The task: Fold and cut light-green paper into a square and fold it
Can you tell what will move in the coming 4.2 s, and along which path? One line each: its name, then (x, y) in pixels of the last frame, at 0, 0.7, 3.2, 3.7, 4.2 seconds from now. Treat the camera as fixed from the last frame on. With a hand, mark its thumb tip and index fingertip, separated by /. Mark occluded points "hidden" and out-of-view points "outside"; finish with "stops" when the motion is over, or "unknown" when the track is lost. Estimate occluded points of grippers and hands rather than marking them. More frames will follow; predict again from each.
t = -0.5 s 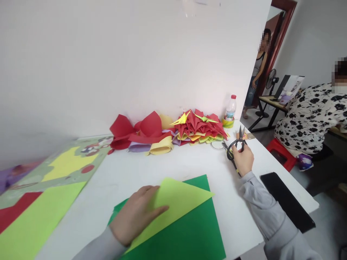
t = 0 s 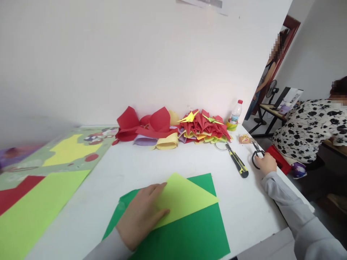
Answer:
light-green paper square: (176, 200) (175, 203) (181, 192) (174, 190) (176, 199)
left hand: (163, 207)/(167, 185) (160, 188)/(168, 186) unknown
right hand: (256, 156)/(261, 156) (254, 158)/(258, 157) (202, 177)/(203, 166) (192, 222)/(187, 197) (203, 198)/(197, 203)

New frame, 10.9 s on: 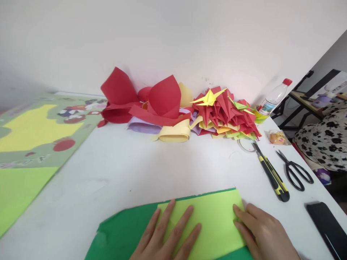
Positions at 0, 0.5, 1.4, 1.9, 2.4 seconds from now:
right hand: (241, 220)/(232, 209) (240, 219)/(231, 207) (227, 230)/(228, 206) stops

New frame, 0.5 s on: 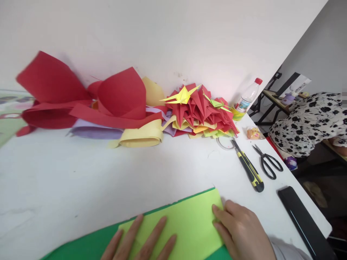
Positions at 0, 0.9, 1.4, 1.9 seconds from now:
right hand: (220, 219)/(211, 209) (206, 235)/(208, 209) stops

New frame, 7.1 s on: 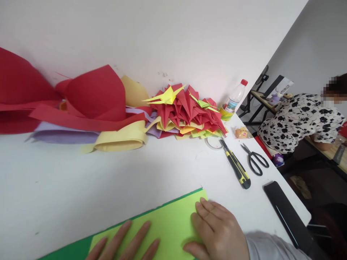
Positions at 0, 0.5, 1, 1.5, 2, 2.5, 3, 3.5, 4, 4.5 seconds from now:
light-green paper square: (160, 235) (160, 235) (161, 243) (163, 246) (162, 244) (160, 246) (161, 245) (158, 243) (160, 242) (160, 246)
right hand: (180, 251)/(189, 216) (181, 248)/(190, 215) (183, 254)/(191, 216) outside/(188, 219) outside/(182, 228) (179, 257)/(180, 229) (180, 257)/(182, 224) (181, 255)/(182, 225) (180, 258)/(182, 225) (182, 257)/(181, 228)

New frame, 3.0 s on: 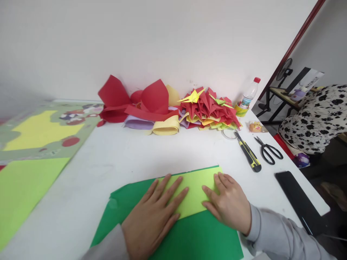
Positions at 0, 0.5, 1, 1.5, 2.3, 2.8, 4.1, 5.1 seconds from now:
left hand: (178, 210)/(191, 191) (170, 220)/(204, 207) (170, 225)/(205, 207) (170, 222)/(200, 212) (164, 194)/(162, 174) (181, 220)/(193, 203) (180, 228)/(193, 206) unknown
right hand: (202, 203)/(203, 186) (202, 203)/(203, 186) (202, 204)/(202, 186) (203, 204)/(202, 187) (202, 203)/(205, 185) (204, 191)/(205, 180) (190, 218)/(183, 185) (187, 224)/(188, 182)

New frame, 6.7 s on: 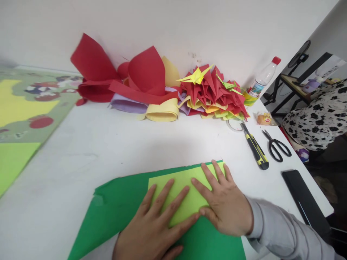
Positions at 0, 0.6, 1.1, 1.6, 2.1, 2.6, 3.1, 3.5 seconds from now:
light-green paper square: (188, 193) (188, 193) (187, 195) (187, 195) (189, 193) (186, 184) (182, 186) (178, 186)
left hand: (189, 250)/(202, 213) (159, 243)/(179, 230) (150, 245)/(167, 232) (139, 246)/(156, 247) (185, 228)/(195, 219) (187, 213)/(193, 201) (186, 221)/(191, 207) (174, 218)/(183, 207)

